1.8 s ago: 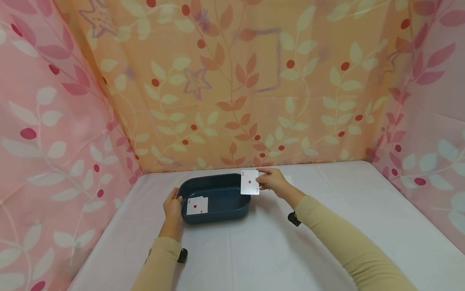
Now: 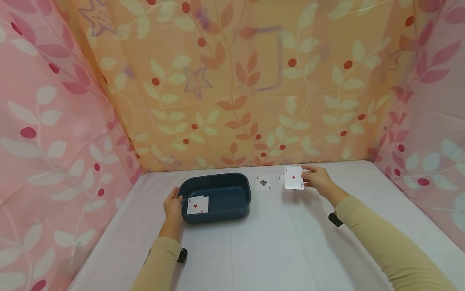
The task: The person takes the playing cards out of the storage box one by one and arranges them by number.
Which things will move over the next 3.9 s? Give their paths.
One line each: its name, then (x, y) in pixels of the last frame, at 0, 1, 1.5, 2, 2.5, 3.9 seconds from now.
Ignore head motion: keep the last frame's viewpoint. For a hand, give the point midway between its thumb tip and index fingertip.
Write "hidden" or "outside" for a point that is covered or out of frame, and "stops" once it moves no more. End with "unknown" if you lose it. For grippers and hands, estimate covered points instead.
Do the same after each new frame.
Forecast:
ace of diamonds playing card: (294, 177) (309, 182) stops
right hand: (302, 171) (317, 177) (318, 178) (320, 178) (319, 177) (278, 181)

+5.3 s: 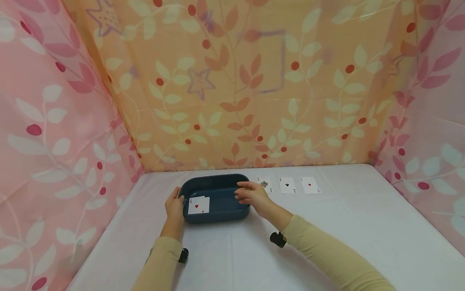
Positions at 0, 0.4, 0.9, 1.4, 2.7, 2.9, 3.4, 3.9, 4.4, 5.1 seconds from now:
ace of hearts playing card: (197, 205) (197, 205) (197, 205) (197, 205) (197, 208) (197, 208) (199, 209) (197, 204) (210, 194) hidden
right hand: (237, 189) (225, 191) (216, 192) (207, 198) (201, 208) (202, 209) (204, 208) (202, 200) (214, 187) unknown

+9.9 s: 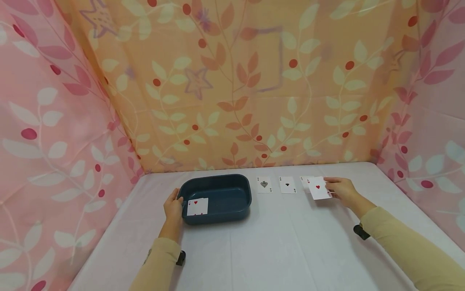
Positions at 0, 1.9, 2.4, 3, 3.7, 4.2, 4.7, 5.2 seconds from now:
ace of hearts playing card: (318, 188) hidden (330, 182) stops

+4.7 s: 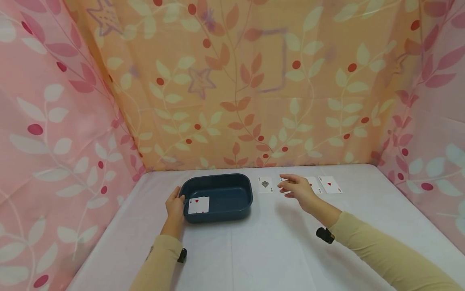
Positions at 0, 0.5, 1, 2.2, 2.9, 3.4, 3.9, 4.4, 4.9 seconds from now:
two of hearts playing card: (197, 205) (197, 205) (197, 205) (197, 205) (197, 205) (196, 206) (194, 205) (196, 202) (211, 195)
right hand: (281, 180) (267, 182) (252, 186) (224, 191) (205, 201) (200, 207) (197, 205) (196, 195) (214, 188)

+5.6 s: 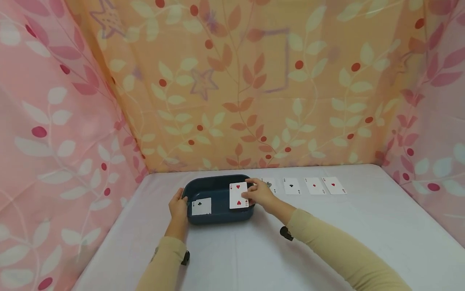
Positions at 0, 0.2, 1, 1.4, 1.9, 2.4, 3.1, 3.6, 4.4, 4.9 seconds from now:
two of hearts playing card: (239, 195) (243, 195) (261, 196) (268, 198) (271, 203) (271, 206) (271, 208) (271, 211) (271, 211) hidden
right hand: (242, 188) (247, 188) (265, 190) (272, 192) (277, 198) (277, 201) (281, 202) (281, 200) (258, 187) (240, 188)

